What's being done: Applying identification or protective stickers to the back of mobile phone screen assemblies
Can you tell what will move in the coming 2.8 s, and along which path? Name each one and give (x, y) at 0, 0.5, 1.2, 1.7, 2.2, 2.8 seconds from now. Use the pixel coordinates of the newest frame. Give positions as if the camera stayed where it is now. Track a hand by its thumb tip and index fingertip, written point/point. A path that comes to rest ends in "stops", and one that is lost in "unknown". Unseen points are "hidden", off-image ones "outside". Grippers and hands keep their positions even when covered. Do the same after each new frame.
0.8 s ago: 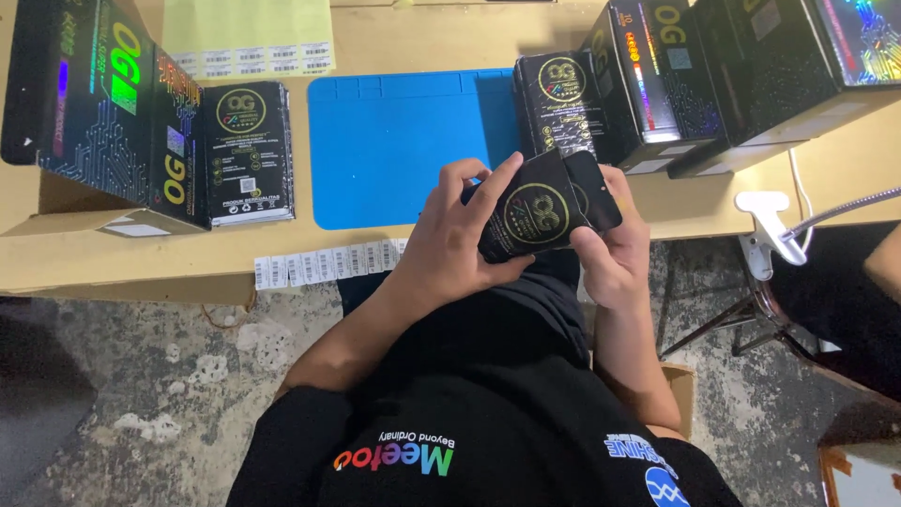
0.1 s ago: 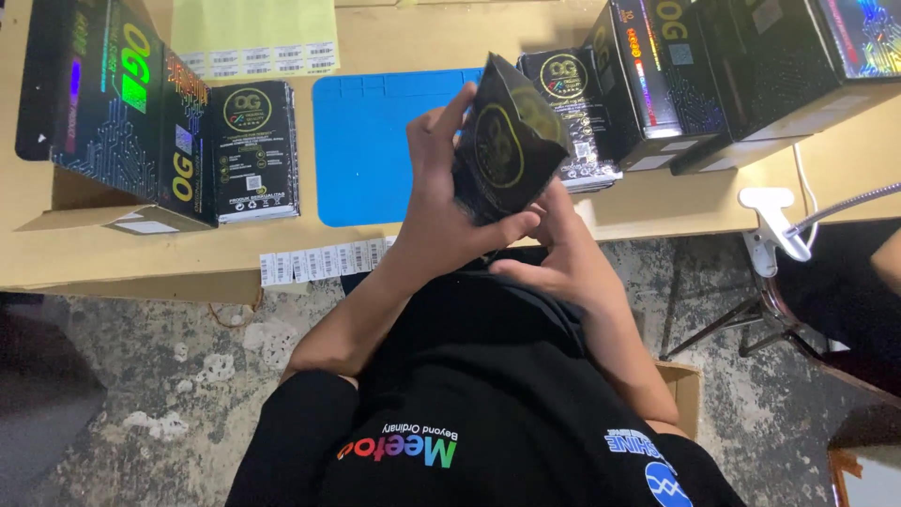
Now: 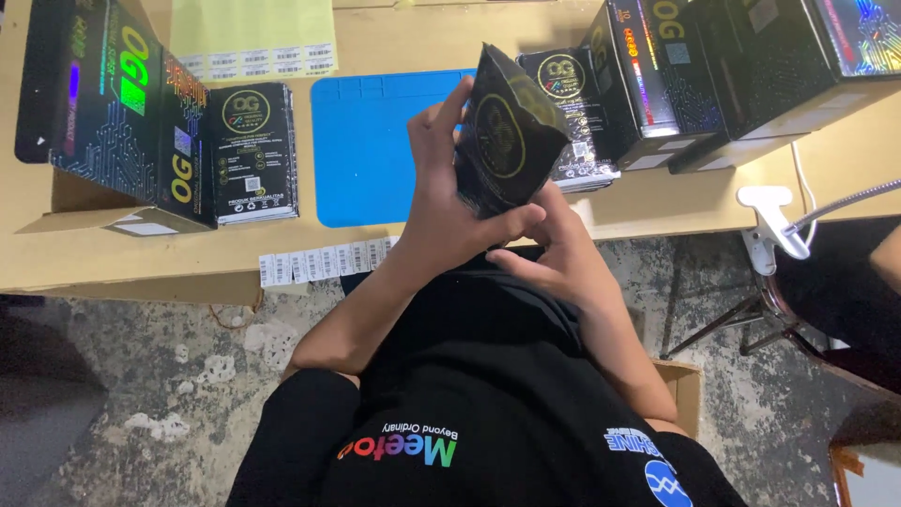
black OG screen package: (508, 138) (559, 107) (567, 116) (565, 108) stops
left hand: (541, 207)/(467, 86) (539, 215)/(529, 132) (544, 221)/(553, 165) (547, 226)/(555, 164) (541, 230)/(556, 174) (534, 232)/(560, 187)
right hand: (493, 253)/(509, 170) (596, 185)/(591, 157) (600, 181)/(611, 148) (596, 184)/(603, 142) stops

